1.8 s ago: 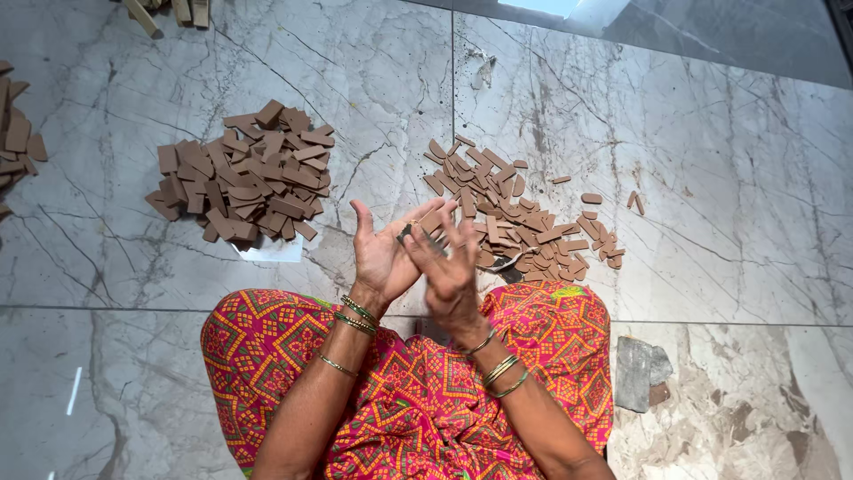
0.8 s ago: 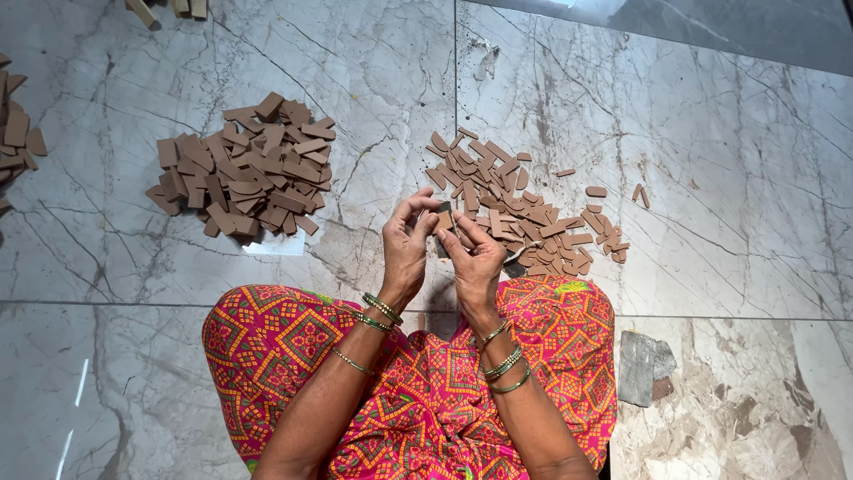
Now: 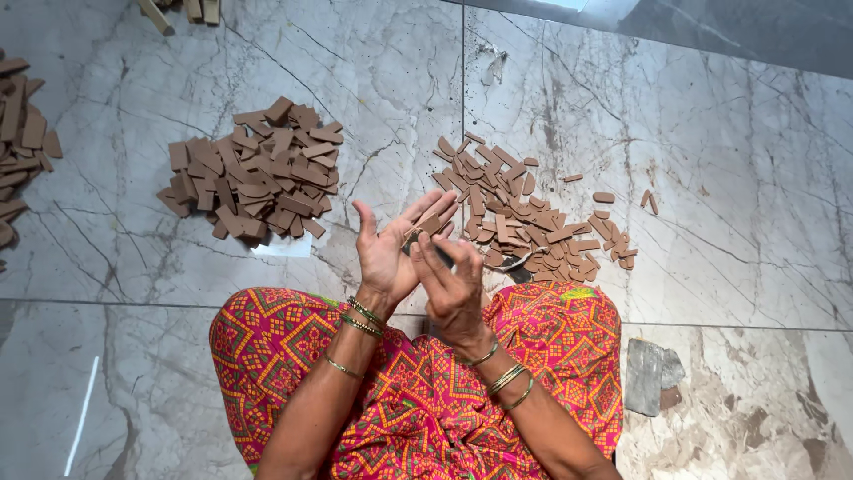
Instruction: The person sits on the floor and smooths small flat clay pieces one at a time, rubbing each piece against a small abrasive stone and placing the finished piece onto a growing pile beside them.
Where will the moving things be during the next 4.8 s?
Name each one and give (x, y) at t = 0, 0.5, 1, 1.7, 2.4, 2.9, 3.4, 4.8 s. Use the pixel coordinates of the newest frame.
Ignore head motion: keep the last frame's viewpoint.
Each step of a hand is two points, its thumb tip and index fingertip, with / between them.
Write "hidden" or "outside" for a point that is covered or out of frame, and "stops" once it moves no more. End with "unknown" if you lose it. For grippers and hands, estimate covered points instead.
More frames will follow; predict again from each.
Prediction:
small dark abrasive stone: (435, 249) (445, 248) (441, 230) (458, 209) (431, 221) (444, 210) (443, 213) (471, 214)
left hand: (353, 203)/(442, 193) (357, 198)/(447, 194) (364, 199)/(450, 197) (427, 214)/(445, 195) (425, 230)/(404, 176) (424, 235)/(388, 177) (426, 234)/(385, 178) (432, 220)/(436, 203)
right hand: (440, 257)/(426, 231) (441, 255)/(428, 229) (438, 244)/(424, 219) (467, 233)/(460, 210) (447, 249)/(431, 218) (459, 249)/(442, 213) (459, 251)/(442, 219) (478, 224)/(480, 201)

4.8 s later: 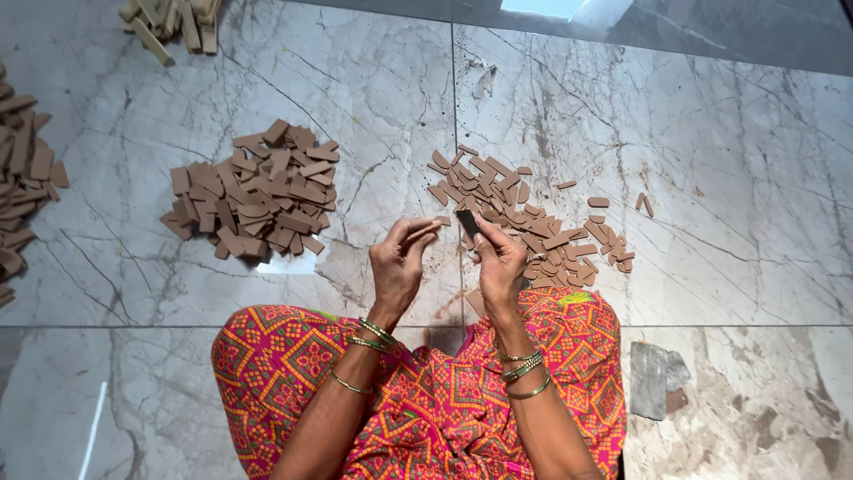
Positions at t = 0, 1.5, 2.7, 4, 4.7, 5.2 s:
small dark abrasive stone: (468, 224) (442, 232) (435, 237) (428, 245) (448, 228) (445, 228)
left hand: (428, 231)/(431, 214) (428, 244)/(432, 230) (423, 235)/(420, 235) stops
right hand: (475, 234)/(475, 211) (465, 253)/(448, 228) (445, 263)/(427, 231) (442, 265)/(423, 241) (450, 258)/(429, 229) (453, 253)/(432, 227)

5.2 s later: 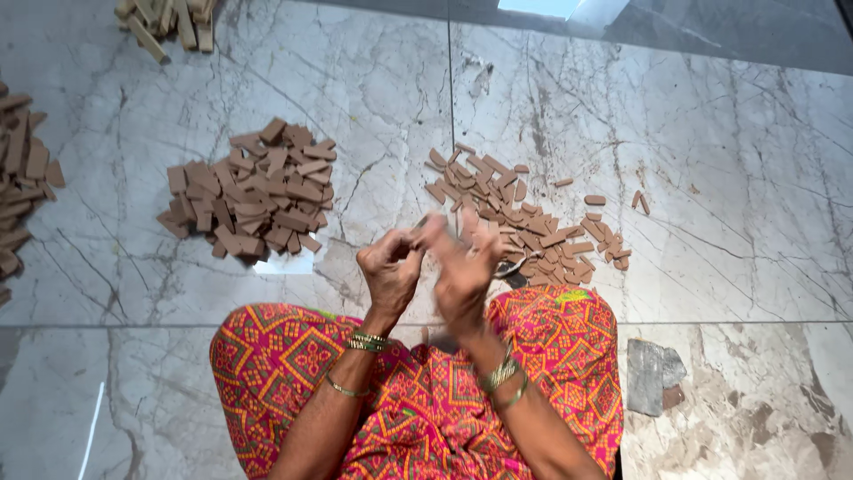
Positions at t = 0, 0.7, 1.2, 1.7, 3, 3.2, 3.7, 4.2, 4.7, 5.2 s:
small dark abrasive stone: (443, 225) (445, 225) (438, 228) (450, 216) (462, 219) (458, 224) (450, 217) (449, 222) (436, 219) (437, 220)
left hand: (422, 239)/(421, 233) (425, 237)/(428, 228) (421, 247)/(430, 228) (419, 240)/(428, 224) (428, 243)/(434, 231) (425, 228)/(427, 214) (423, 231)/(429, 230) stops
right hand: (450, 250)/(429, 225) (455, 238)/(445, 213) (463, 249)/(447, 220) (470, 242)/(451, 212) (472, 232)/(469, 206) (471, 241)/(469, 215) (463, 237)/(443, 213) (466, 246)/(453, 223) (451, 259)/(431, 223) (453, 256)/(430, 229)

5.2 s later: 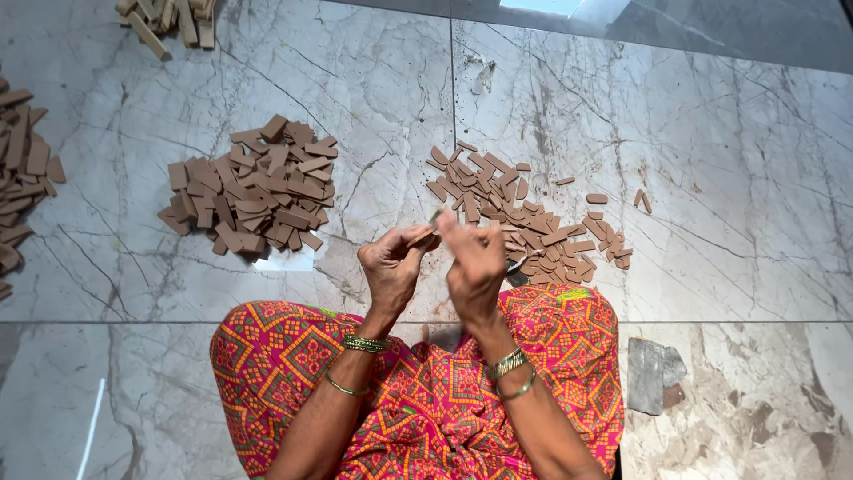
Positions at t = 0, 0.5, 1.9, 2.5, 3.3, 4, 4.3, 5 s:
small dark abrasive stone: (439, 219) (427, 232) (446, 217) (462, 221) (459, 223) (462, 226) (444, 238) (477, 215)
left hand: (420, 241)/(426, 228) (422, 239)/(428, 231) (410, 228)/(421, 219) (427, 228)/(438, 222) (429, 244)/(439, 224) (420, 228)/(429, 234) (422, 229)/(424, 251) (426, 232)/(421, 258)
right hand: (455, 255)/(431, 227) (454, 259)/(431, 227) (464, 234)/(443, 216) (474, 237)/(469, 213) (486, 244)/(467, 209) (471, 237)/(473, 214) (446, 237)/(457, 231) (468, 220)/(478, 219)

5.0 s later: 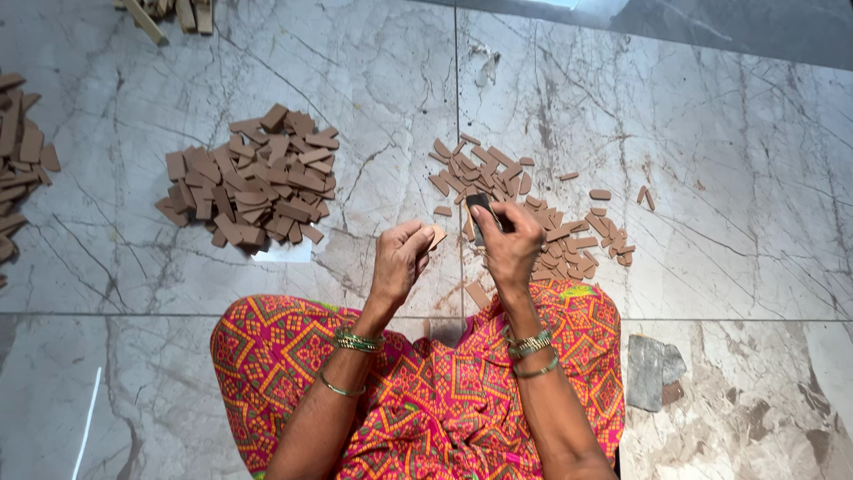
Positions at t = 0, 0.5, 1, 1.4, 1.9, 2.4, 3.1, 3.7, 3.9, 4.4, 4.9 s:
flat brown clay piece: (435, 236) (433, 233) (419, 228) (431, 217) (432, 228) (425, 237) (424, 234) (440, 227) (433, 235) (437, 236) (429, 232)
small dark abrasive stone: (480, 209) (460, 213) (471, 237) (466, 232) (447, 211) (436, 229) (440, 228) (461, 220) (440, 229) (464, 221) (466, 224)
left hand: (428, 225)/(422, 252) (425, 225)/(423, 251) (412, 217)/(418, 219) (424, 220)/(425, 219) (430, 234)/(430, 233) (429, 233)/(430, 230) (430, 241)/(431, 238) (439, 232)/(433, 232) (438, 240)/(439, 228) (435, 237)/(443, 225) (432, 235)/(440, 224)
right hand: (470, 214)/(480, 214) (463, 218)/(471, 217) (476, 233)/(471, 233) (469, 224)/(463, 222) (463, 243)/(443, 216) (463, 255)/(440, 224) (463, 247)/(442, 217) (471, 231)/(471, 207) (461, 239)/(450, 220) (477, 242)/(466, 214) (480, 246)/(467, 214)

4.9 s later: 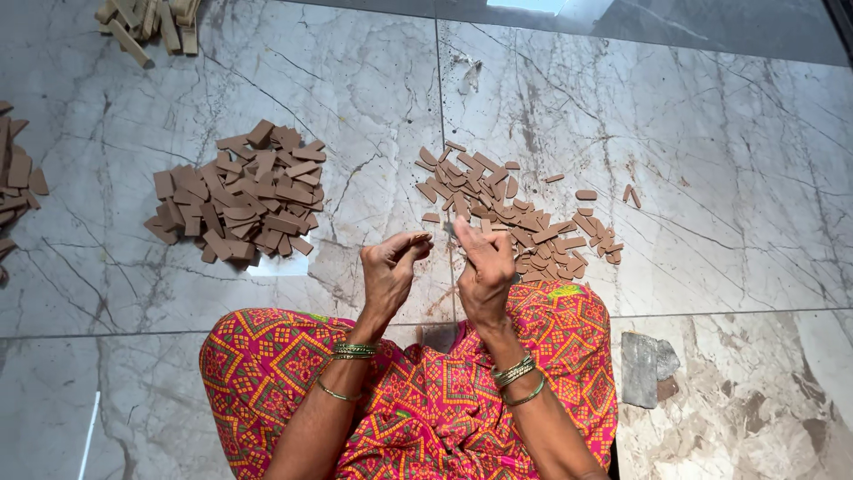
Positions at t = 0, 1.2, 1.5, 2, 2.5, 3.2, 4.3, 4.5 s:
flat brown clay piece: (418, 239) (404, 243) (421, 237) (410, 227) (418, 245) (402, 231) (403, 243) (394, 252)
small dark abrasive stone: (453, 229) (413, 235) (453, 224) (477, 228) (455, 226) (452, 219) (425, 226) (402, 236)
left hand: (421, 241)/(429, 231) (416, 237)/(413, 244) (417, 240)/(423, 237) (398, 226)/(410, 227) (400, 229)/(406, 234) (377, 217)/(402, 207) (349, 214)/(420, 191) (338, 216)/(419, 189)
right hand: (469, 251)/(454, 218) (444, 258)/(423, 230) (469, 244)/(454, 215) (487, 240)/(484, 219) (463, 237)/(462, 218) (463, 242)/(459, 217) (444, 251)/(432, 226) (419, 263)/(400, 238)

